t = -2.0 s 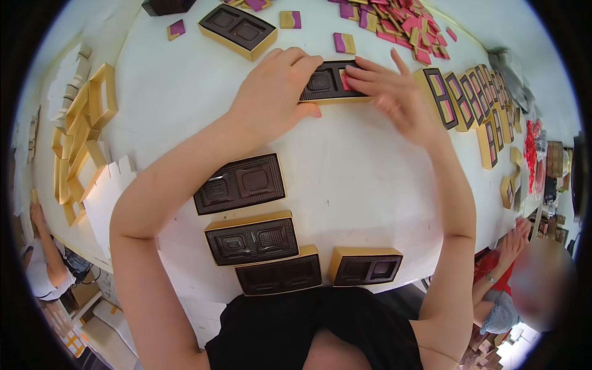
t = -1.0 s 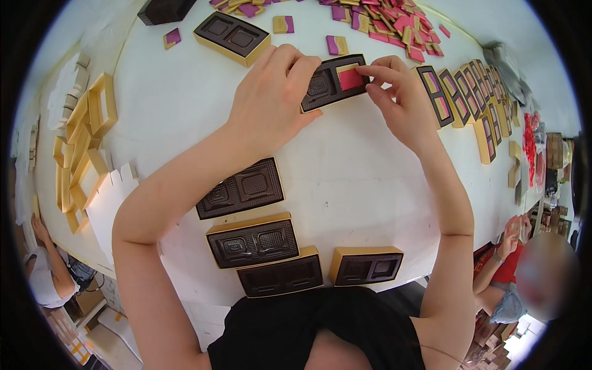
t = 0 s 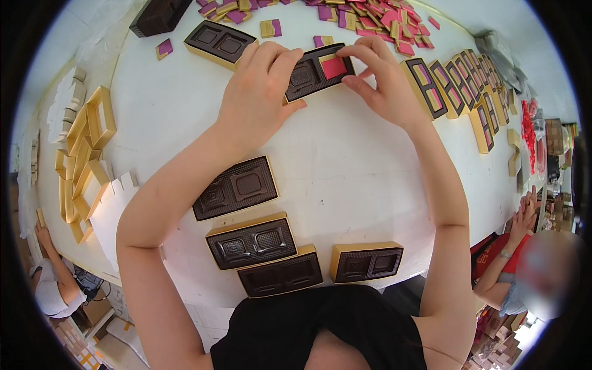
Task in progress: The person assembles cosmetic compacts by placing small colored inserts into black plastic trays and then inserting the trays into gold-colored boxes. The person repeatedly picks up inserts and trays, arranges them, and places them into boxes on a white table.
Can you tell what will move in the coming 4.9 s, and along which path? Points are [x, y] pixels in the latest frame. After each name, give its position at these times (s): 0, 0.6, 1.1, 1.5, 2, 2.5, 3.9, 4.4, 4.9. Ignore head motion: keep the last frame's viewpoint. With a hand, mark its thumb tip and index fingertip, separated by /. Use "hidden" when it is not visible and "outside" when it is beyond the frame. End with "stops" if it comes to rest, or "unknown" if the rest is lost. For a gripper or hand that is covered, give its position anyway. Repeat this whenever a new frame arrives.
gold box with black tray: [317, 72] [320, 81] [315, 78] [316, 78] [305, 68] [316, 89] [317, 88] [309, 90] [350, 99]
pink and gold square insert: [333, 67] [339, 79] [335, 73] [340, 80] [334, 98] [357, 74] [339, 86] hidden hidden
purple and gold square insert: [323, 42] [323, 42] [323, 42] [323, 42] [323, 42] [323, 42] [320, 43] [301, 88] [321, 92]
left hand: [295, 103]/[302, 54] [296, 109]/[302, 62] [294, 108]/[297, 59] [288, 98]/[310, 57] [288, 97]/[284, 50] [300, 115]/[307, 72] [297, 119]/[308, 57] [295, 113]/[292, 64] [279, 100]/[274, 30]
right hand: [345, 79]/[341, 57] [338, 95]/[352, 64] [348, 85]/[355, 60] [355, 77]/[356, 58] [357, 103]/[353, 89] [372, 66]/[358, 69] [319, 45]/[327, 28] [311, 126]/[303, 86] [326, 112]/[327, 79]

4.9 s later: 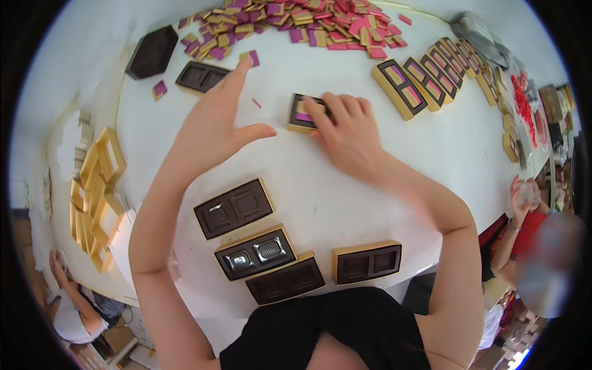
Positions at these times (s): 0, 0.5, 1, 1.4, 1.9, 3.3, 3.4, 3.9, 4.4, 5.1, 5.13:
gold box with black tray: [319, 115] [410, 98] [399, 111] stops
gold box with black tray: [233, 209] [237, 188] [264, 121] [267, 117] [266, 117] [364, 75] stops
gold box with black tray: [255, 253] [258, 232] [282, 157] [289, 151] [288, 150] [263, 119] [259, 112] [251, 111] stops
gold box with black tray: [285, 280] [289, 263] [315, 188] [318, 186] [318, 183] [296, 148] [292, 140] [283, 135] stops
pink and gold square insert: hidden hidden [372, 52] [297, 100] [293, 109] hidden hidden [377, 68] stops
purple and gold square insert: hidden hidden hidden hidden hidden [312, 42] [312, 42] [300, 119] [300, 128] [306, 126] [306, 126]
left hand: [265, 125]/[252, 64] [271, 270]/[288, 223] [301, 189]/[304, 133] [306, 183]/[296, 150] [306, 175]/[298, 141] [276, 142]/[279, 123] [272, 136]/[274, 117] [267, 131]/[266, 113] stops
right hand: [312, 129]/[308, 98] [411, 107]/[416, 86] [363, 55]/[362, 51] [296, 99]/[288, 92] [294, 85]/[281, 73] [357, 50]/[357, 43] [326, 44]/[323, 28] [290, 125]/[305, 105] [314, 144]/[306, 122] [319, 78]/[309, 58] [318, 77]/[309, 58]

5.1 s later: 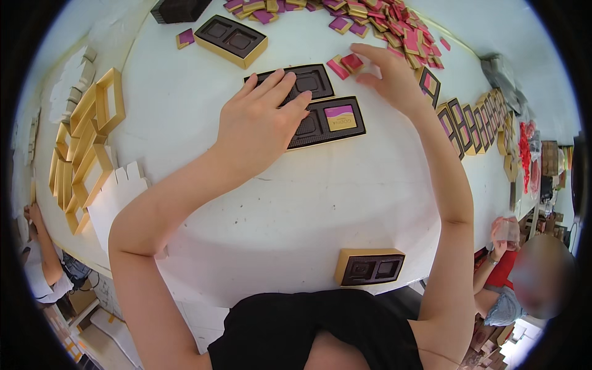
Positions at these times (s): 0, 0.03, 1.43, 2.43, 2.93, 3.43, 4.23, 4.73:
gold box with black tray: [290, 86] [290, 86] [287, 87] [289, 81] [297, 78] [300, 77] [304, 79] [307, 80]
gold box with black tray: [323, 122] [323, 122] [330, 108] [340, 111] stops
purple and gold square insert: [340, 117] [340, 117] [347, 102] [356, 106] stops
pink and gold square insert: [352, 63] [352, 63] [310, 110] [325, 113] stops
pink and gold square insert: [339, 68] [339, 68] [339, 68] [311, 74] [316, 73] [321, 71] [323, 68] hidden
purple and gold square insert: hidden hidden hidden [337, 24] [342, 21] [342, 30] [282, 77] [302, 83]
left hand: [300, 112]/[304, 94] [301, 112]/[303, 94] [304, 149]/[306, 138] [310, 145]/[298, 81] [320, 143]/[325, 76] [321, 142]/[321, 75] [282, 109]/[276, 64] [286, 105]/[271, 48]
right hand: [357, 72]/[353, 49] [357, 71]/[352, 50] [316, 167]/[317, 120] [341, 77]/[315, 70] [350, 20]/[344, 11] [344, 22]/[332, 19] [302, 118]/[293, 87] [311, 81]/[294, 72]

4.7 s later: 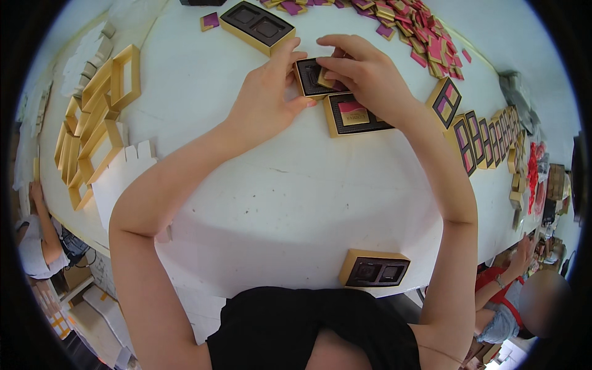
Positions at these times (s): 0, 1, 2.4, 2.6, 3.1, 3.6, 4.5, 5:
gold box with black tray: [333, 76] [349, 79] [440, 114] stops
gold box with black tray: [366, 113] [362, 121] [433, 143] stops
gold box with black tray: [376, 268] [376, 268] [381, 119] [362, 125] [331, 86] stops
pink and gold square insert: [353, 113] [350, 118] [427, 137] stops
purple and gold square insert: [327, 78] [330, 78] [435, 109] stops
pink and gold square insert: hidden hidden [427, 61] [423, 58] [355, 81] [350, 86] stops
left hand: [308, 99]/[299, 40] [315, 103]/[313, 48] [309, 75]/[314, 49] [354, 122]/[365, 69] [322, 105]/[328, 66] [325, 108]/[332, 65] [325, 110]/[323, 57] [319, 107]/[320, 50]
right hand: [335, 77]/[319, 67] [332, 129]/[330, 72] [426, 62]/[424, 50] [424, 59]/[418, 47] [362, 80]/[351, 67] [373, 47]/[375, 46] [375, 34]/[370, 31] [374, 71]/[369, 50]

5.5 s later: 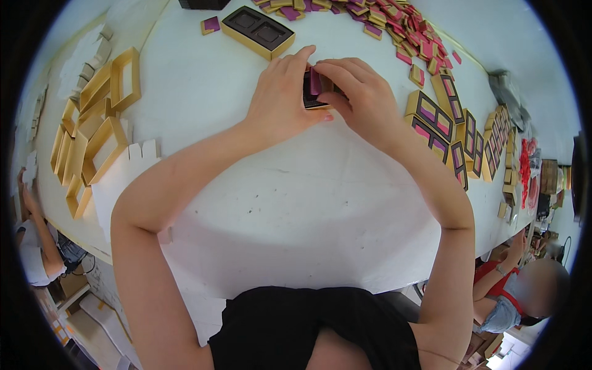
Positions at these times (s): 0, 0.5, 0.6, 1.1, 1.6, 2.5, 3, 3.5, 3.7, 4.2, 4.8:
gold box with black tray: [458, 166] [458, 166] [458, 166] [458, 166] [480, 199] [495, 193] [495, 194] [493, 169] [497, 142] stops
gold box with black tray: [450, 98] [450, 98] [450, 98] [450, 98] [462, 99] [482, 86] [482, 81] [482, 81] [482, 81] [482, 81] hidden
gold box with black tray: [431, 114] [431, 114] [431, 114] [435, 116] [449, 112] [481, 101] [487, 99] [487, 99] [487, 99] [487, 99] hidden
gold box with black tray: [427, 140] [427, 140] [427, 140] [429, 142] [441, 147] [447, 189] [446, 192] [470, 161] [477, 135] [484, 150] [484, 150]
gold box with black tray: [335, 89] [333, 87] [333, 88] [329, 89] [425, 142] [477, 114] [475, 86] stops
purple and gold square insert: [439, 149] [439, 149] [439, 149] [450, 158] [459, 166] [466, 203] hidden hidden hidden hidden hidden
pink and gold square insert: [421, 132] [421, 132] [421, 132] [434, 136] [444, 139] [450, 186] [449, 187] hidden hidden hidden hidden
pink and gold square insert: hidden hidden hidden [343, 86] [419, 140] [474, 111] hidden hidden hidden hidden hidden
purple and gold square insert: [320, 82] [311, 88] [312, 89] [303, 87] hidden hidden hidden hidden hidden hidden hidden
pile of pink and purple inserts: [393, 20] [393, 20] [393, 20] [393, 20] [393, 20] [393, 20] [381, 13] [364, 7] [364, 9] [370, 12] [360, 10]
left hand: [325, 113]/[312, 49] [325, 114]/[310, 49] [325, 114]/[310, 50] [309, 111]/[321, 69] [391, 153]/[443, 121] [465, 113]/[481, 90] [454, 71]/[452, 58] [433, 74]/[430, 56] [426, 62]/[431, 41] [185, 5]/outside [90, 142]/[83, 99]
right hand: [325, 92]/[315, 74] [332, 101]/[313, 89] [331, 107]/[314, 90] [373, 133]/[391, 94] [436, 174]/[454, 148] [461, 217]/[463, 188] [445, 213]/[462, 192] [467, 163]/[479, 147] [478, 137]/[489, 130] [383, 95]/[409, 62] [333, 82]/[354, 46]

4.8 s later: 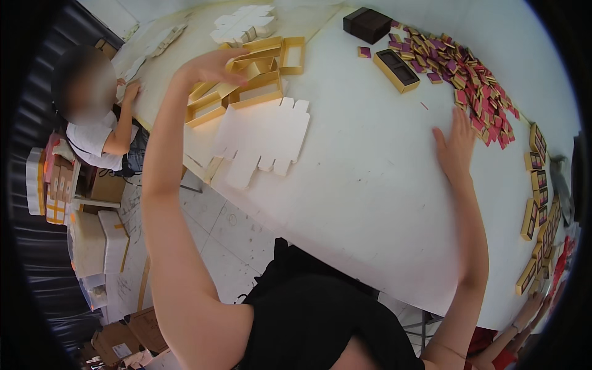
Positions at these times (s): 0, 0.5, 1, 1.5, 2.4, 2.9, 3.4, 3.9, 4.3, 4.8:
gold box with black tray: [396, 70] [431, 117] [474, 184] [476, 184] [467, 156] stops
empty gold box: hidden [243, 62] [431, 137] [436, 140] [428, 127] stops
empty gold box: [252, 69] [251, 70] [426, 152] [426, 176] [418, 152] stops
empty gold box: [256, 91] [255, 86] [436, 179] [406, 236] [410, 184] stops
empty gold box: [292, 55] [292, 55] [292, 55] [292, 55] [292, 55] [291, 55] [462, 178] stops
empty gold box: [262, 47] [262, 47] [262, 47] [262, 47] [262, 47] [257, 50] [455, 219] [457, 207] stops
pair of empty gold boxes: hidden hidden [205, 97] [205, 97] [205, 97] [205, 97] [205, 97] [205, 100] [205, 85] [403, 241]
left hand: [241, 79]/[248, 48] [241, 76]/[254, 51] [426, 153]/[447, 146] [412, 228]/[425, 218] [426, 186]/[446, 145] [288, 49]/[277, 43] [454, 208]/[461, 206] [208, 82]/[210, 71] [208, 75]/[216, 64] [386, 230]/[384, 219]
right hand: [434, 126]/[454, 104] [440, 138]/[450, 106] [474, 203]/[484, 176] [474, 202]/[484, 177] [474, 177]/[477, 148] [477, 217]/[483, 193] [501, 220]/[508, 209] [501, 221]/[507, 209] [502, 223]/[507, 212] [502, 229]/[506, 217]

